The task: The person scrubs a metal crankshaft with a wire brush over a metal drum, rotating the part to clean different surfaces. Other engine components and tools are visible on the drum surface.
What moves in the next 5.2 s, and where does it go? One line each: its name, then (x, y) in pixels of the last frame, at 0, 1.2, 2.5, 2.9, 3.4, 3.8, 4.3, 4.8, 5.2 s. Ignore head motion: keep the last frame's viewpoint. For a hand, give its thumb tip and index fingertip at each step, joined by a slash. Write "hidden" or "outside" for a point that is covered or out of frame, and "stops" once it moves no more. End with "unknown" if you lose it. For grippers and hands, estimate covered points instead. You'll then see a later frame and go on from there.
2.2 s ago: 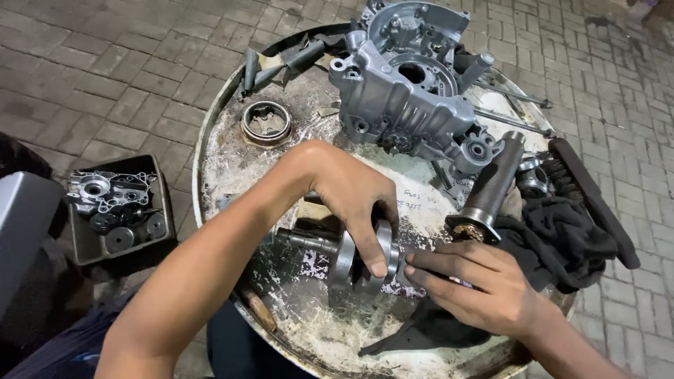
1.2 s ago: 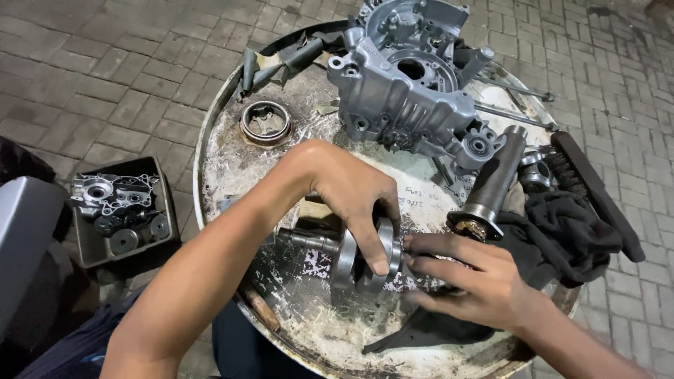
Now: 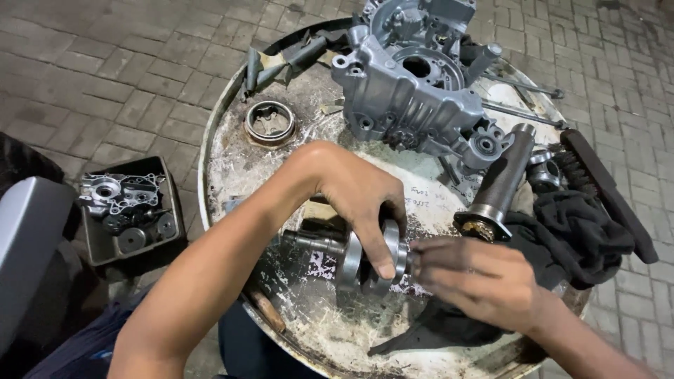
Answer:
small dark sandpaper piece: (416, 264) (416, 266) (415, 258) (415, 265) (412, 273) (430, 243) (463, 236) (422, 262) (421, 261)
left hand: (389, 272)/(379, 258) (389, 275)/(375, 261) (392, 271)/(379, 255) (391, 273)/(389, 255) (393, 272)/(397, 250) (394, 269)/(387, 250) (391, 268)/(395, 246) (396, 275)/(388, 254) (398, 275)/(386, 256)
right hand: (425, 288)/(421, 280) (423, 278)/(422, 274) (428, 274)/(423, 260) (426, 288)/(422, 282) (419, 301)/(413, 285) (433, 254)/(431, 248) (447, 238)/(443, 228) (433, 275)/(424, 262) (432, 276)/(425, 263)

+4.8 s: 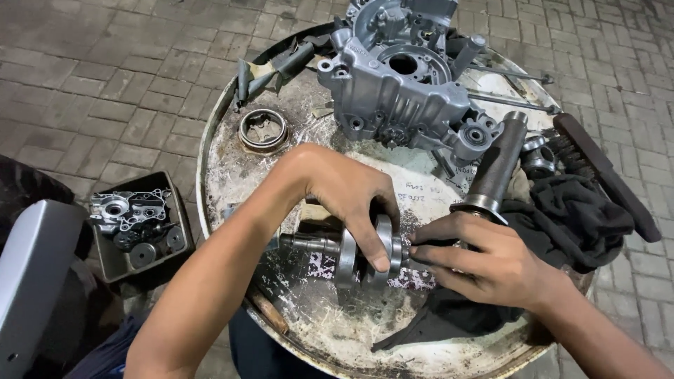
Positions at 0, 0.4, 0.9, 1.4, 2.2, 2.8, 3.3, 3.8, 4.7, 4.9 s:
small dark sandpaper piece: (417, 253) (415, 252) (414, 252) (418, 250) (417, 245) (449, 207) (428, 248) (426, 267) (420, 264) (452, 220)
left hand: (386, 266)/(383, 247) (388, 266)/(382, 250) (386, 265)/(371, 249) (385, 266)/(364, 247) (385, 267)/(362, 243) (379, 264)/(381, 253) (383, 266)/(380, 249) (384, 268)/(384, 257) (380, 265)/(379, 256) (386, 267)/(393, 233)
right hand: (429, 266)/(418, 253) (427, 266)/(419, 254) (426, 252)/(417, 246) (427, 258)/(419, 251) (426, 256)/(417, 240) (455, 215)/(449, 212) (439, 259)/(427, 245) (424, 287)/(421, 259) (429, 284)/(412, 263) (441, 230)/(430, 221)

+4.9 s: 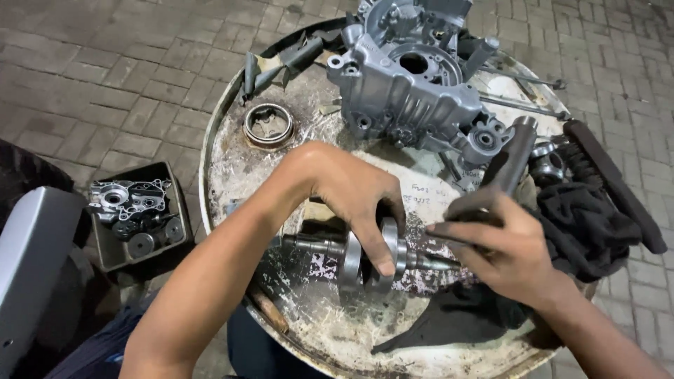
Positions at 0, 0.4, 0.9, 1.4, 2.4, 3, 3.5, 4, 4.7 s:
small dark sandpaper piece: (458, 224) (427, 260) (423, 257) (420, 253) (417, 264) (418, 259) (415, 258) stops
left hand: (392, 271)/(398, 235) (391, 273)/(367, 248) (393, 275)/(365, 245) (390, 270)/(386, 254) (388, 272)/(378, 255) (387, 276)/(376, 255) (388, 276)/(384, 254) (387, 271)/(385, 254) (386, 277)/(375, 258)
right hand: (447, 234)/(436, 225) (435, 268)/(428, 259) (431, 270)/(425, 257) (435, 257)/(427, 251) (437, 262)/(415, 266) (424, 265)/(420, 261) (428, 272)/(412, 267) (436, 257)/(421, 251) (429, 263)/(415, 255)

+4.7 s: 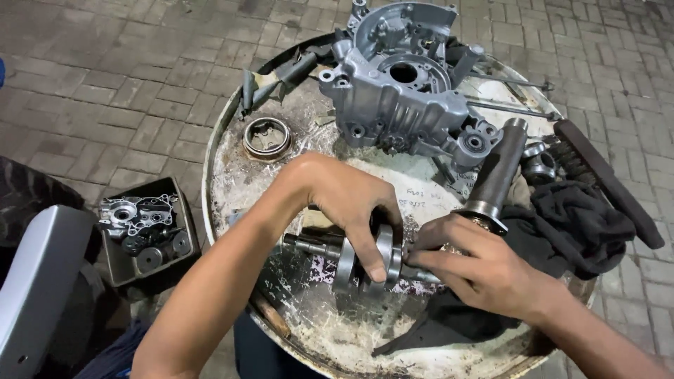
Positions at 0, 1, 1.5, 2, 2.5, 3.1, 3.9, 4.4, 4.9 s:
small dark sandpaper piece: (412, 254) (411, 264) (413, 257) (414, 253) (427, 220) (447, 236) (427, 274) (419, 263) (418, 266)
left hand: (382, 277)/(372, 260) (380, 272)/(388, 254) (380, 273)/(386, 256) (385, 275)/(383, 249) (385, 271)/(390, 245) (389, 278)/(390, 251) (386, 280)/(390, 251) (387, 286)/(386, 257) (384, 279)/(385, 254)
right hand: (427, 263)/(411, 256) (438, 261)/(416, 272) (437, 252)/(413, 262) (429, 255)/(415, 254) (437, 232)/(420, 232) (452, 244)/(444, 241) (431, 277)/(434, 229) (409, 267)/(407, 243) (409, 283)/(395, 265)

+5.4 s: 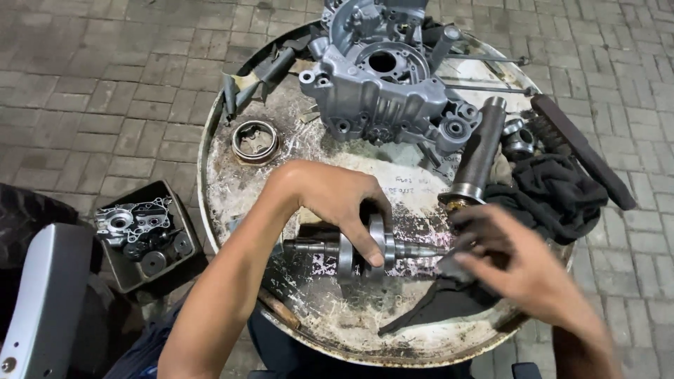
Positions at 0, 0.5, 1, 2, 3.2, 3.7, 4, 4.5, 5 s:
small dark sandpaper piece: (455, 263) (410, 245) stops
left hand: (377, 260)/(384, 238) (376, 261)/(375, 239) (378, 263)/(373, 243) (382, 259)/(373, 244) (385, 259)/(379, 239) (404, 284)/(374, 205) (399, 281)/(377, 204) (389, 293)/(380, 213) (389, 302)/(384, 214)
right hand: (456, 259)/(452, 222) (408, 269)/(404, 244) (414, 248)/(411, 241) (416, 247)/(412, 241) (420, 244)/(412, 236) (411, 245)/(405, 239) (418, 245)/(411, 241) (416, 240)/(410, 235) (410, 239)/(401, 240)

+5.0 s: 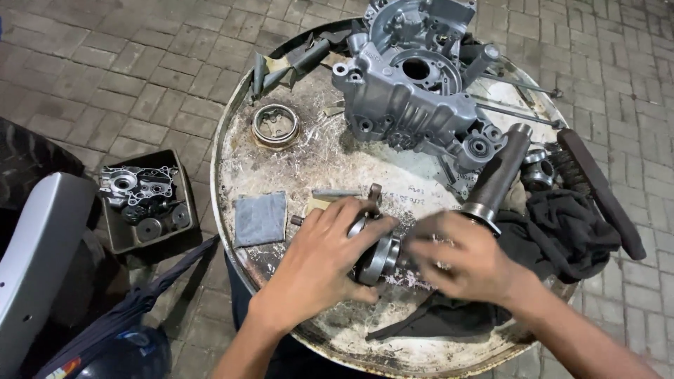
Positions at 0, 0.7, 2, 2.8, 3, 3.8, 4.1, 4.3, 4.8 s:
steel crankshaft: (370, 251) (370, 252) (372, 249) (372, 248) (370, 246) (371, 239) (375, 226) stops
small dark sandpaper piece: (411, 252) (414, 255) (412, 257) (410, 256) (411, 253) (415, 237) (416, 231) (415, 238) (413, 224)
left hand: (381, 308)/(392, 220) (378, 309)/(394, 223) (395, 291)/(389, 206) (396, 290)/(390, 208) (389, 293)/(386, 206) (396, 275)/(387, 199) (407, 260)/(387, 196) stops
right hand: (413, 249)/(405, 248) (420, 261)/(407, 264) (421, 268)/(415, 264) (419, 259)/(417, 250) (416, 267)/(412, 262) (424, 252)/(416, 240) (427, 241)/(416, 235) (427, 258)/(415, 251) (422, 230)/(412, 224)

